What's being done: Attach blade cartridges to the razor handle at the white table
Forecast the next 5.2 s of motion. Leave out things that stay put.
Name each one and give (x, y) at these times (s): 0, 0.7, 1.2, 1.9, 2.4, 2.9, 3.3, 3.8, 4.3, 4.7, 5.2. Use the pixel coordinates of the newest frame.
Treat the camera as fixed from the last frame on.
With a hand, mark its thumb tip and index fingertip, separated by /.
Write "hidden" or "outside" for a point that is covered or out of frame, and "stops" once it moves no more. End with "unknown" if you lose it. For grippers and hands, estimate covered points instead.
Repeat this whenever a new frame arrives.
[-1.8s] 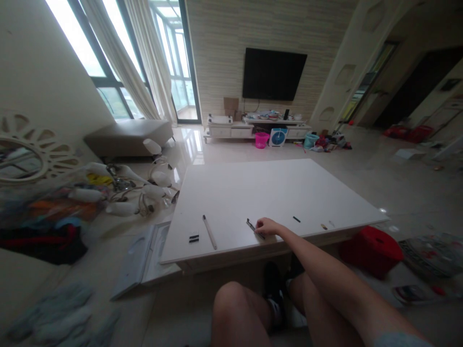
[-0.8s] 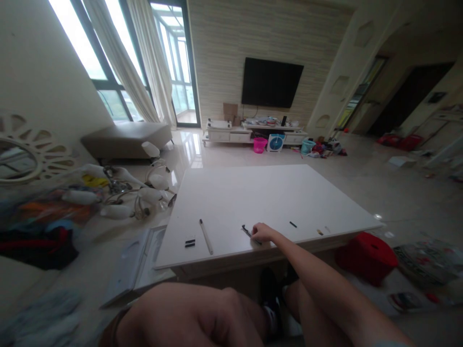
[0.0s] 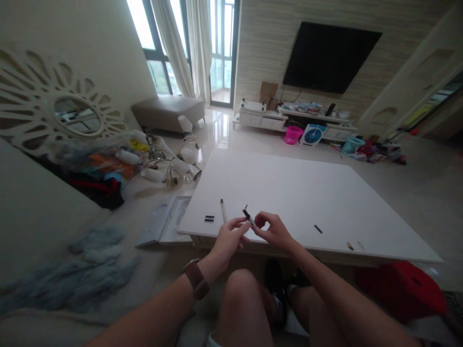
black and silver razor handle: (250, 220) (237, 224) (236, 215) (236, 213) (235, 213) (234, 214) (239, 219) (244, 225) (246, 231) stops
small black blade cartridge: (210, 217) (210, 217) (210, 217) (209, 215) (209, 216) (242, 208) (267, 211) (254, 213) (252, 217) stops
left hand: (250, 223)/(249, 221) (235, 213)/(237, 216) (237, 213)/(239, 215) (238, 214)/(239, 215) (237, 214)/(238, 214) (231, 211)/(239, 217) (246, 218)/(245, 225) (249, 219)/(253, 229) (250, 219)/(254, 230) stops

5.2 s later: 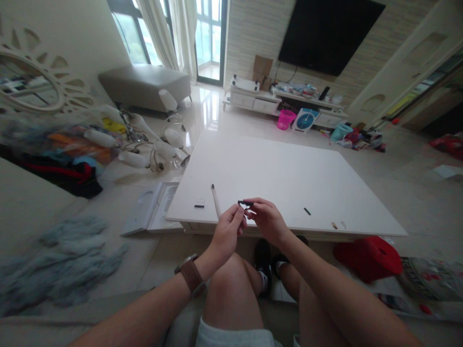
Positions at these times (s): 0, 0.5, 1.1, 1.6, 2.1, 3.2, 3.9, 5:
right hand: (253, 205)/(246, 202) (248, 206)/(244, 204) (249, 207)/(245, 202) (250, 206)/(247, 203) (250, 206)/(245, 205) (248, 210)/(249, 208) (248, 209)/(249, 210) (251, 214)/(250, 215)

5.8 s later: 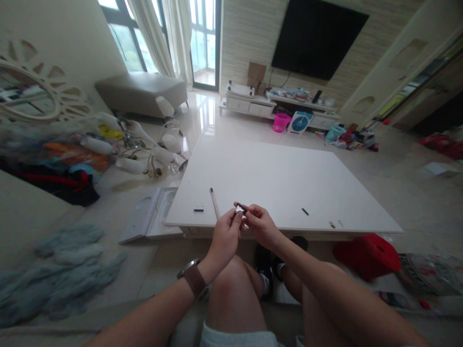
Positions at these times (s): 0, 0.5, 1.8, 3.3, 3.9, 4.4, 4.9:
black and silver razor handle: (236, 216) (236, 215) (253, 216) (249, 217) (248, 220) (245, 226) (236, 231)
small black blade cartridge: (242, 206) (242, 205) (250, 198) (245, 200) (243, 203) (240, 204) (239, 207)
right hand: (246, 215)/(247, 217) (247, 207)/(244, 206) (253, 194)/(249, 195) (246, 198)/(243, 196) (244, 203)/(242, 200) (241, 204)/(237, 203) (241, 206)/(237, 206)

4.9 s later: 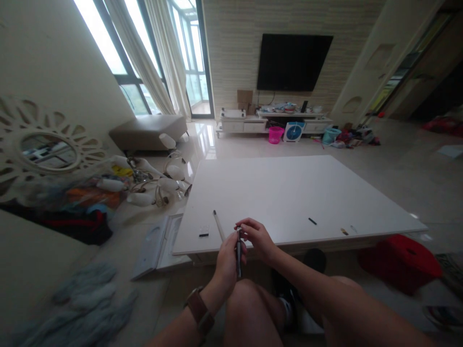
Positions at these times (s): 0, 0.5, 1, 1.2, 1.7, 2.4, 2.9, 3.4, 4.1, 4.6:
black and silver razor handle: (239, 254) (239, 251) (241, 251) (241, 251) (240, 250) (239, 250) (240, 249) (239, 249) (240, 243) (240, 243)

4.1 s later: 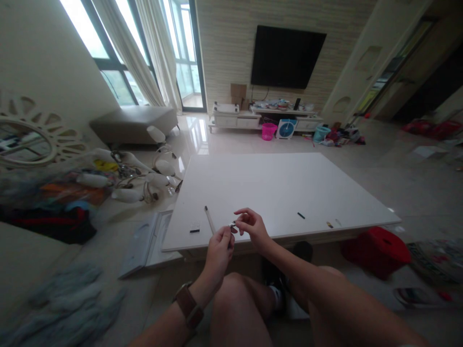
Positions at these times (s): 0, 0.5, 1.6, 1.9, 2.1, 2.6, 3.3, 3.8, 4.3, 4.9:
black and silver razor handle: (230, 238) (230, 237) (229, 248) (223, 248) stops
small black blade cartridge: (237, 219) (234, 223) (238, 215) (236, 217) (235, 219) (241, 214) (296, 217) stops
left hand: (234, 224)/(235, 234) (233, 224)/(234, 237) (231, 229)/(235, 235) (228, 229)/(230, 229) (228, 229)/(227, 227) (226, 232)/(226, 229) (227, 234)/(227, 234) stops
right hand: (235, 223)/(235, 215) (233, 224)/(233, 222) (236, 220)/(236, 211) (234, 225)/(233, 214) (233, 226)/(231, 216) (243, 217)/(237, 214) (298, 220)/(297, 217) stops

